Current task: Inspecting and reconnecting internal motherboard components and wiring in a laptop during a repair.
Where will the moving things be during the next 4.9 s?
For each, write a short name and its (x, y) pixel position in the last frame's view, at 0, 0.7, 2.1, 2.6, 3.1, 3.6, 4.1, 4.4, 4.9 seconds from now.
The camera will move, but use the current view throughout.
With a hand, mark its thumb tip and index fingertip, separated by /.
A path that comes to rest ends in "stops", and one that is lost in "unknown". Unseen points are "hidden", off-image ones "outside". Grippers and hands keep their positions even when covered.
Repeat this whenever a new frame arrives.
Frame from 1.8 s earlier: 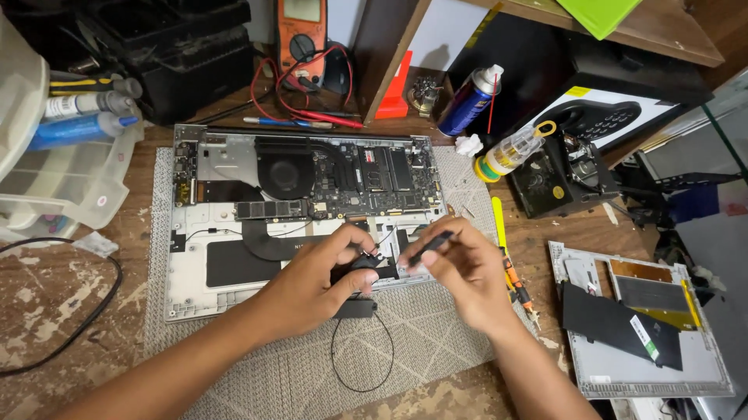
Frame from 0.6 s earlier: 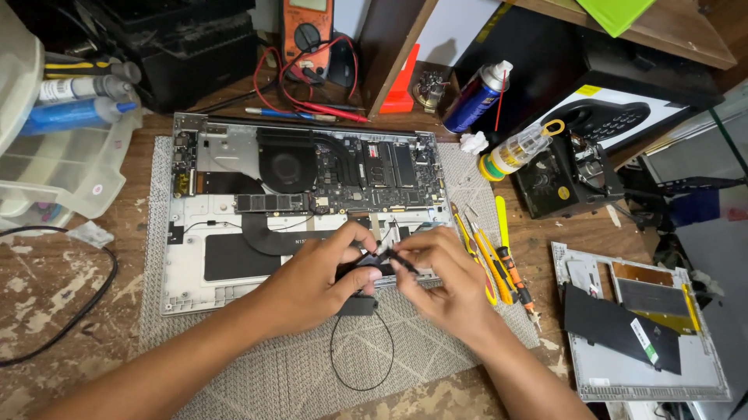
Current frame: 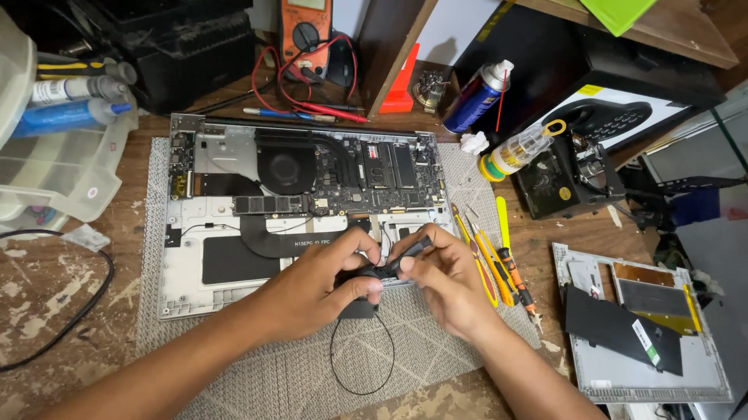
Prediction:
slim black pry tool: (410, 252) (413, 258) (407, 261) (405, 261) (408, 264) (408, 280) (407, 284) (403, 285) (412, 278)
left hand: (374, 285)/(378, 270) (377, 284)/(378, 271) (381, 291)/(378, 274) (374, 281)/(372, 273) (374, 283)/(372, 271) (382, 286)/(376, 272) (381, 290)/(374, 277) (383, 296)/(374, 281) (384, 298)/(374, 285)
right hand: (402, 263)/(407, 259) (416, 267)/(410, 258) (404, 272)/(412, 258) (399, 272)/(415, 260) (399, 275)/(423, 269) (390, 283)/(423, 291) (392, 288)/(417, 294) (394, 295)/(420, 288) (406, 287)/(432, 278)

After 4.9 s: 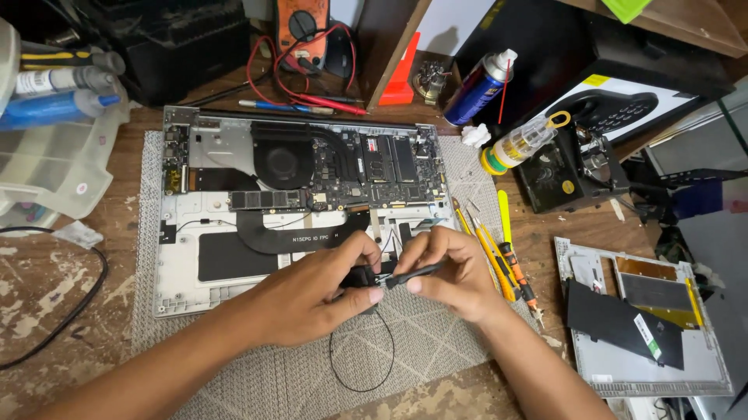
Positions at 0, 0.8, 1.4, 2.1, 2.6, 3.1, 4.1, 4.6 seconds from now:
slim black pry tool: (413, 274) (411, 270) (404, 269) (410, 282) (434, 264) (420, 260) (419, 268) (412, 272)
left hand: (384, 295)/(374, 281) (380, 295)/(381, 280) (382, 298)/(383, 270) (379, 291)/(387, 255) stops
right hand: (407, 284)/(432, 274) (396, 282)/(399, 268) (420, 273)/(411, 263) (395, 288)/(387, 280) (421, 267)/(409, 265) (411, 269)/(401, 267) (406, 277)/(406, 275) (393, 288)/(394, 273)

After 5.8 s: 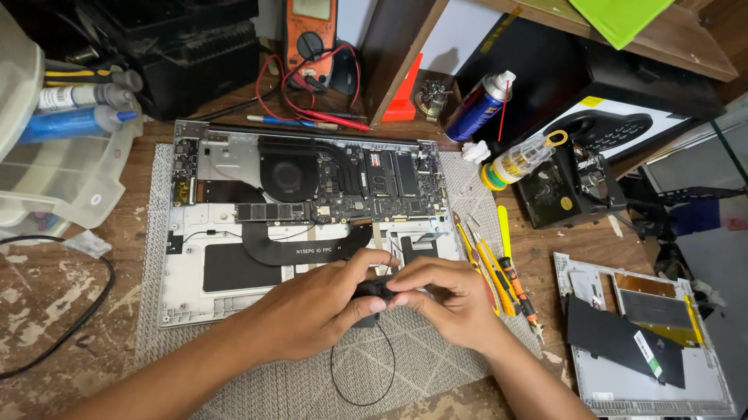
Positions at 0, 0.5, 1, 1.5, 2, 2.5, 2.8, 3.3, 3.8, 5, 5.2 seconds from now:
left hand: (383, 300)/(391, 269) (386, 302)/(392, 265) (385, 298)/(391, 266) (385, 298)/(390, 267) (393, 306)/(391, 263) (391, 308)/(370, 304) (389, 301)/(378, 300) (383, 294)/(367, 307) (386, 295)/(370, 305) (380, 304)/(367, 311) (384, 304)/(366, 312)

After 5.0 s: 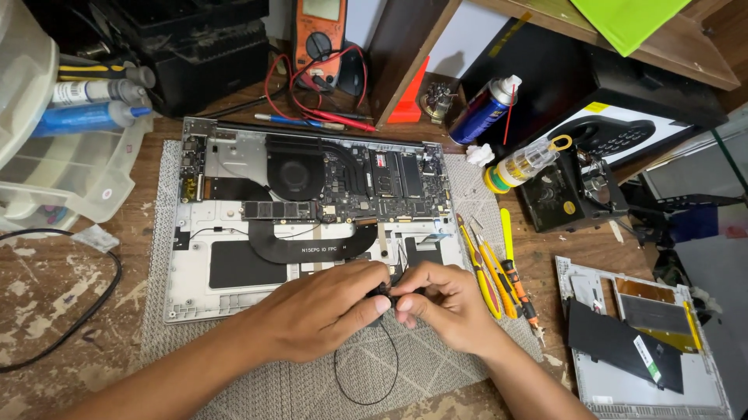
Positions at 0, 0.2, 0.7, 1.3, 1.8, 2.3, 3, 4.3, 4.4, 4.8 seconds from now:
small black laptop speaker module: (381, 291) (380, 292) (380, 291) (381, 290) (377, 291) (370, 277) (362, 264) (375, 273) (381, 275) (382, 273)
slim black pry tool: (415, 292) (414, 293) (415, 293) (416, 290) (409, 305) (491, 241) (479, 257) hidden hidden hidden
left hand: (385, 303)/(371, 310) (390, 304)/(371, 311) (388, 301)/(373, 308) (379, 294)/(372, 308) (396, 310)/(377, 303) (388, 312)/(386, 291) (376, 282)/(380, 268) (383, 286)/(396, 262) stops
right hand: (399, 303)/(396, 298) (400, 305)/(396, 300) (397, 308)/(395, 298) (398, 301)/(395, 294) (411, 308)/(409, 302) (471, 235)/(479, 236) (478, 238)/(479, 241) (414, 276)/(413, 270) (410, 280)/(408, 272) (406, 279)/(403, 270)

